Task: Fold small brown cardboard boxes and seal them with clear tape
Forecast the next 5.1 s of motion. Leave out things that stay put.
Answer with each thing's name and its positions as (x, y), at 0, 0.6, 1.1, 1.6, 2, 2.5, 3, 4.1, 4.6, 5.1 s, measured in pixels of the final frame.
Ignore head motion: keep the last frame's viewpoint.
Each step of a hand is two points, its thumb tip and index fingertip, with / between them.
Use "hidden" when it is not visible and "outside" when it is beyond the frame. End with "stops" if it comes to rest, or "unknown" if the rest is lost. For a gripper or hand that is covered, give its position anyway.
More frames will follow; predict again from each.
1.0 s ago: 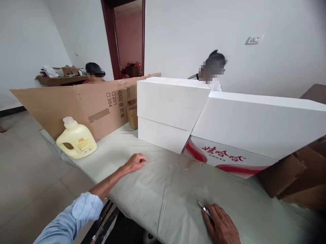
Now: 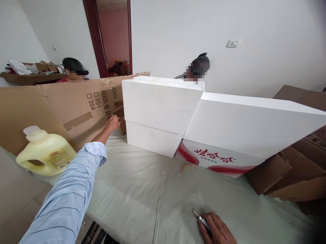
small brown cardboard box: (121, 122) (98, 155) outside (162, 236) (159, 221) (159, 228) (158, 234) (146, 229) (147, 230) (151, 225)
white utility knife: (205, 222) (205, 222) (205, 222) (205, 222) (205, 222) (211, 225) (198, 201) (162, 199) (156, 204) (167, 202)
left hand: (123, 122)/(121, 119) (86, 152)/(80, 160) (109, 190)/(105, 192) (130, 193)/(130, 191) (121, 223)/(122, 178) (125, 223)/(118, 188) (125, 227)/(120, 195) (125, 228)/(122, 192) (125, 226)/(124, 191) (126, 227)/(123, 193)
right hand: (200, 221)/(200, 218) (200, 220)/(200, 220) (187, 225)/(196, 203) outside/(181, 205) (179, 234)/(175, 205) (213, 229)/(216, 236) (202, 217)/(199, 218) (160, 207)/(163, 210) (157, 212)/(160, 216) (170, 207)/(177, 213)

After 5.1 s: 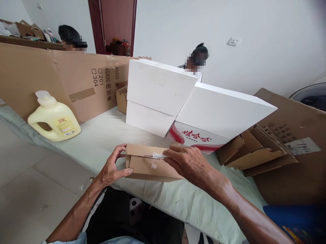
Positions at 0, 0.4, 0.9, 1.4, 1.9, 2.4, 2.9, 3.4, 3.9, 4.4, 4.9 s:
small brown cardboard box: (151, 163) (152, 163) (151, 163) (148, 163) (150, 163) (153, 164) (153, 165) (153, 165) (156, 166) (159, 170) (152, 170)
white utility knife: (161, 156) (163, 157) (162, 155) (153, 154) (163, 157) (207, 155) (203, 175) (200, 192) stops
scrap of clear tape: (154, 165) (154, 165) (154, 165) (154, 165) (154, 165) (154, 165) (154, 165) (154, 165) (154, 166) (157, 160) (140, 126)
left hand: (132, 169)/(128, 151) (131, 169)/(128, 151) (132, 167)/(131, 151) (132, 166)/(132, 149) (131, 165)/(131, 149) (131, 166)/(131, 148) (131, 164)/(134, 151) (149, 169)/(152, 163) (153, 164)/(155, 165) (157, 157)/(156, 163) (141, 126)/(142, 123)
right hand: (164, 156)/(168, 161) (166, 157)/(169, 161) (165, 155)/(170, 160) (158, 155)/(160, 159) (178, 159)/(170, 162) (203, 160)/(197, 157) (189, 175)/(189, 168) (167, 168)/(165, 161) (168, 168)/(166, 162) (168, 171)/(166, 165) (169, 178)/(169, 173)

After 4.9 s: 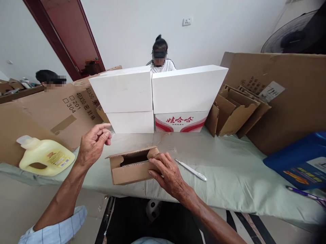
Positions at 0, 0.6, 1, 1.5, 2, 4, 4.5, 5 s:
small brown cardboard box: (133, 166) (134, 167) (134, 167) (134, 166) (136, 163) (262, 103) (267, 110) (226, 112)
left hand: (109, 132)/(111, 129) (110, 127)/(111, 131) (120, 124)/(125, 122) (112, 140)/(120, 143) (121, 155)/(125, 155) unknown
right hand: (151, 168)/(149, 163) (151, 170)/(149, 164) (152, 170)/(149, 164) (151, 168)/(149, 163) (153, 174)/(151, 175) (242, 158)/(241, 179) (261, 136)/(256, 142) (221, 122)/(227, 120)

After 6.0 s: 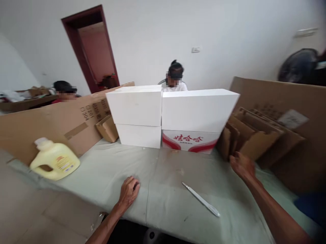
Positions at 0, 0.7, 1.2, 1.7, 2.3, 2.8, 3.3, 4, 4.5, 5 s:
small brown cardboard box: (107, 129) (107, 129) (109, 128) (98, 144) (111, 197) (149, 189) (147, 182) (147, 181) (148, 183) (149, 188)
left hand: (137, 183)/(138, 187) (128, 167)/(128, 167) (110, 126)/(107, 123) (86, 136)/(87, 133) (97, 157)/(94, 156) (131, 170)/(131, 172) (125, 170)/(128, 164) (127, 163)/(128, 165) (129, 169)/(133, 167) (134, 177)/(142, 171)

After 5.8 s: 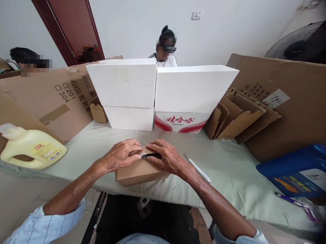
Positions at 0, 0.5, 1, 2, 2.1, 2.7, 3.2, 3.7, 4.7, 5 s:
strip of clear tape: (143, 155) (144, 155) (142, 148) (148, 140) (149, 139) (160, 131) (164, 113) (166, 103) (169, 117) (170, 122)
left hand: (140, 154)/(144, 155) (141, 154)/(142, 157) (141, 148)/(140, 153) (148, 137)/(150, 140) (147, 135)/(151, 139) (133, 139)/(140, 142) (124, 153)/(129, 150) (126, 162)/(128, 149) (124, 176)/(131, 153) (123, 173)/(128, 156)
right hand: (147, 156)/(145, 149) (149, 154)/(145, 150) (150, 154)/(144, 149) (146, 138)/(146, 139) (149, 136)/(149, 138) (164, 118)/(160, 119) (165, 118)/(159, 115) (166, 117)/(157, 111) (160, 135)/(154, 132) (168, 119)/(167, 126)

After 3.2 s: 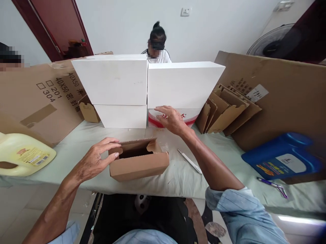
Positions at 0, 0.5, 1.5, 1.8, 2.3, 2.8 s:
strip of clear tape: (157, 109) (159, 99) (161, 113) (162, 118) hidden hidden
left hand: (118, 151)/(123, 148) (120, 160)/(122, 148) (119, 175)/(125, 151) (118, 171)/(122, 154) (117, 167)/(121, 153) (117, 168)/(116, 156)
right hand: (158, 115)/(152, 112) (159, 114)/(150, 108) (154, 132)/(147, 129) (161, 116)/(160, 122) (158, 114)/(162, 117) (155, 152)/(148, 127)

